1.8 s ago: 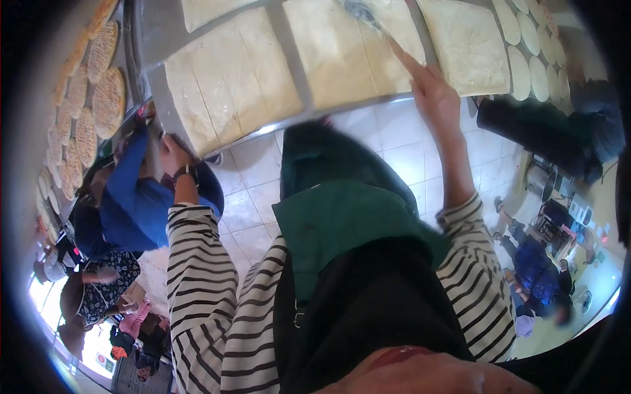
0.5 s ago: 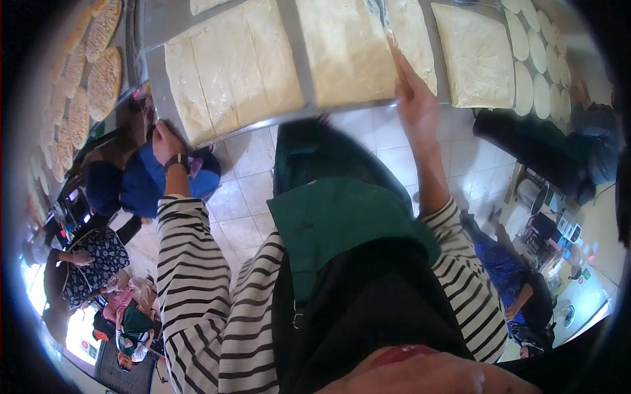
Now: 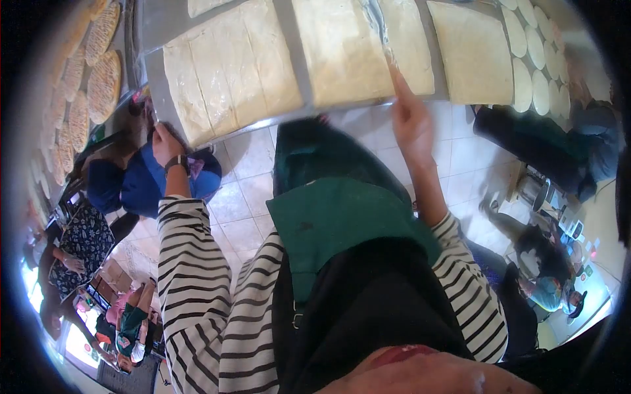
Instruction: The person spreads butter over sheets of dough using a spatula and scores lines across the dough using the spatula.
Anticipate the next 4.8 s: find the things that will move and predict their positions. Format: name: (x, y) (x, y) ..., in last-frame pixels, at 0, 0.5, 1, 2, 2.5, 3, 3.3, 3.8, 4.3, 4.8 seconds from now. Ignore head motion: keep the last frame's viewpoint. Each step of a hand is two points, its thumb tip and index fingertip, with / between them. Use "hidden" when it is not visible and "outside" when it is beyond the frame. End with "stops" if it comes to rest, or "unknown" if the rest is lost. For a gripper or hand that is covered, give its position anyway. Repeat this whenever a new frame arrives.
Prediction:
spatula with wooden handle: (389, 54) (380, 79) (369, 91) (364, 40) (390, 51) (341, 37) (372, 76) (360, 99) (389, 151) (424, 45)
left hand: (158, 121)/(160, 125) (152, 115)/(156, 120) (145, 109)/(149, 114) (158, 122)/(163, 126) (182, 125)/(185, 129) (147, 121)/(153, 126) (164, 126)/(168, 130) (158, 117)/(162, 123) (159, 119)/(161, 125) (158, 124)/(161, 128)
right hand: (396, 100)/(398, 72) (385, 131)/(391, 102) (378, 152)/(384, 120) (378, 91)/(379, 67) (401, 95)/(401, 85) (355, 91)/(352, 60) (382, 131)/(383, 99) (370, 159)/(373, 132) (406, 211)/(408, 188) (431, 94)/(437, 75)

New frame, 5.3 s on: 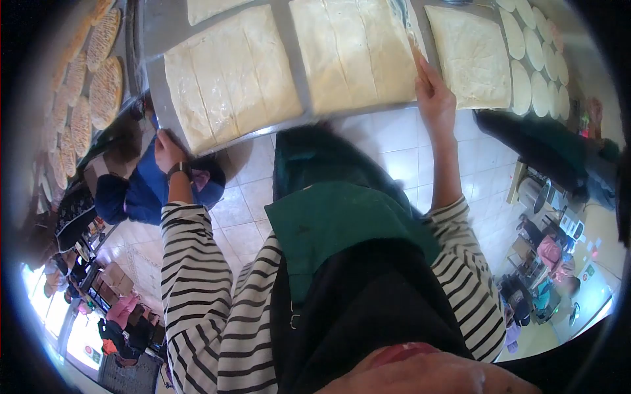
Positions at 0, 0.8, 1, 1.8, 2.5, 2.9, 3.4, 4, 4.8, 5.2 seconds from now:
spatula with wooden handle: (413, 41) (422, 96) (417, 98) (436, 140) (365, 48) (398, 152) (355, 48) (344, 41) (354, 99) (357, 114)
right hand: (419, 79)/(422, 58) (425, 144)/(431, 125) (421, 152)/(427, 131) (425, 195)/(437, 179) (399, 98)/(393, 70) (431, 197)/(426, 176) (366, 99)/(372, 73) (357, 91)/(358, 64) (362, 151)/(364, 124) (362, 173)/(367, 144)

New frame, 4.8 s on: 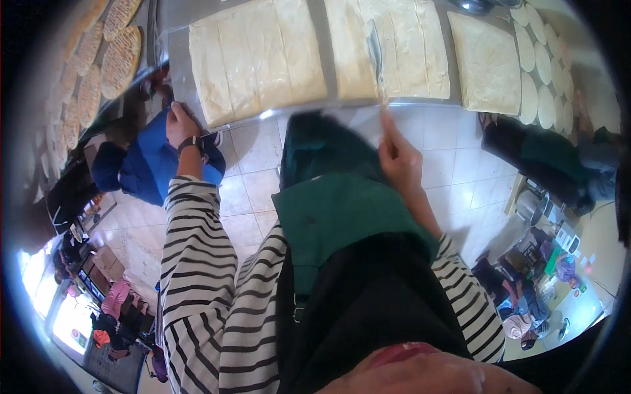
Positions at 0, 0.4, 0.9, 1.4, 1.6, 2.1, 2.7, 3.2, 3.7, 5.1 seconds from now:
spatula with wooden handle: (381, 89) (382, 104) (391, 169) (490, 151) (515, 133) (531, 103) (525, 99) (473, 50) (474, 126) (474, 53)
flat dough scraper: hidden hidden hidden (185, 137) (198, 158) (324, 186) (317, 188) (315, 190) (305, 187) (305, 200)
left hand: (174, 101)/(178, 107) (174, 102)/(177, 109) (176, 101)/(178, 107) (170, 127)/(170, 124) (215, 162)/(217, 162) (316, 170)/(308, 169) (301, 164)/(297, 164) (302, 174)/(297, 171) (306, 194)/(304, 191) (290, 200)/(288, 198)
right hand: (384, 140)/(389, 113) (381, 161)/(391, 132) (395, 221)/(401, 198) (466, 197)/(482, 180) (495, 176)/(510, 161) (524, 141)/(533, 124) (517, 142)/(528, 124) (491, 92)/(491, 72) (500, 161)/(497, 144) (487, 103)/(485, 83)

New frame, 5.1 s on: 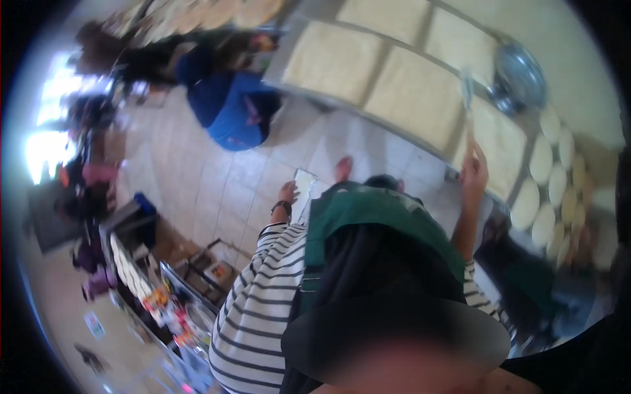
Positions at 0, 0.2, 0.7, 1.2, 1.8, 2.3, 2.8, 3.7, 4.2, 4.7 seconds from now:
spatula with wooden handle: (469, 116) (470, 139) (446, 92) (438, 160) (438, 172) (424, 132) (425, 166) (430, 195) (440, 148) (437, 110)
flat dough scraper: (305, 190) (304, 186) (300, 184) (302, 182) (304, 182) (279, 181) hidden hidden hidden hidden
left hand: (295, 181)/(294, 181) (296, 174)/(296, 173) (289, 176)/(289, 176) (294, 177)/(294, 176) (289, 177)/(290, 176) (278, 169)/(279, 169) (277, 160)/(278, 157) (285, 134)/(288, 132) (273, 148)/(274, 146) (265, 155)/(268, 152)
right hand: (468, 155)/(473, 143) (462, 165)/(472, 153) (452, 123)/(455, 109) (449, 197)/(454, 179) (443, 213)/(450, 195) (422, 172)/(427, 156) (417, 209)/(425, 198) (409, 228)/(418, 222) (424, 184)/(438, 177) (426, 138)/(437, 128)

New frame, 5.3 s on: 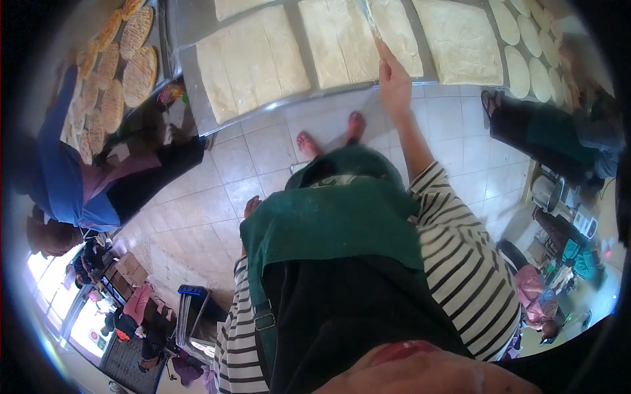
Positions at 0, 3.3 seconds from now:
spatula with wooden handle: (375, 32) (405, 42)
right hand: (384, 61)/(384, 44) (414, 77)/(419, 59)

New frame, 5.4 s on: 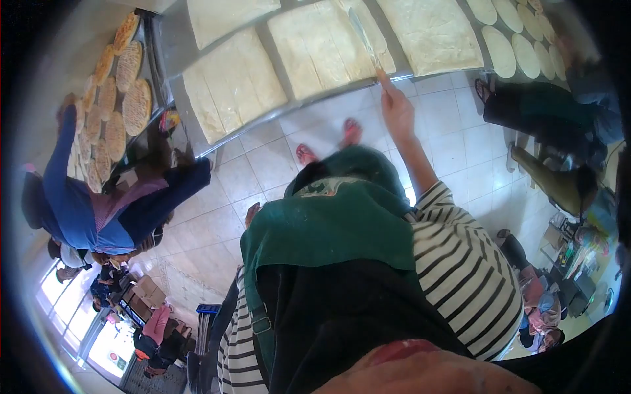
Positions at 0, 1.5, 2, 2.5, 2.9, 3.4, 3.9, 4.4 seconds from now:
spatula with wooden handle: (374, 57) (463, 86) (460, 64) (453, 21) (449, 21) (454, 37) (460, 64) (467, 91)
flat dough scraper: hidden hidden hidden (337, 161) (330, 167) (316, 178) (315, 178) hidden
left hand: (257, 205)/(258, 202) (296, 145)/(297, 144) (287, 149)/(282, 139) (333, 153)/(330, 149) (323, 158)/(320, 153) (317, 182)/(314, 181) (310, 176)/(309, 174) (310, 172)/(310, 168)
right hand: (386, 92)/(382, 74) (465, 131)/(470, 115) (466, 105)/(469, 91) (466, 51)/(466, 35) (458, 48)/(459, 31) (461, 66)/(464, 48) (468, 100)/(470, 84) (473, 132)/(479, 115)

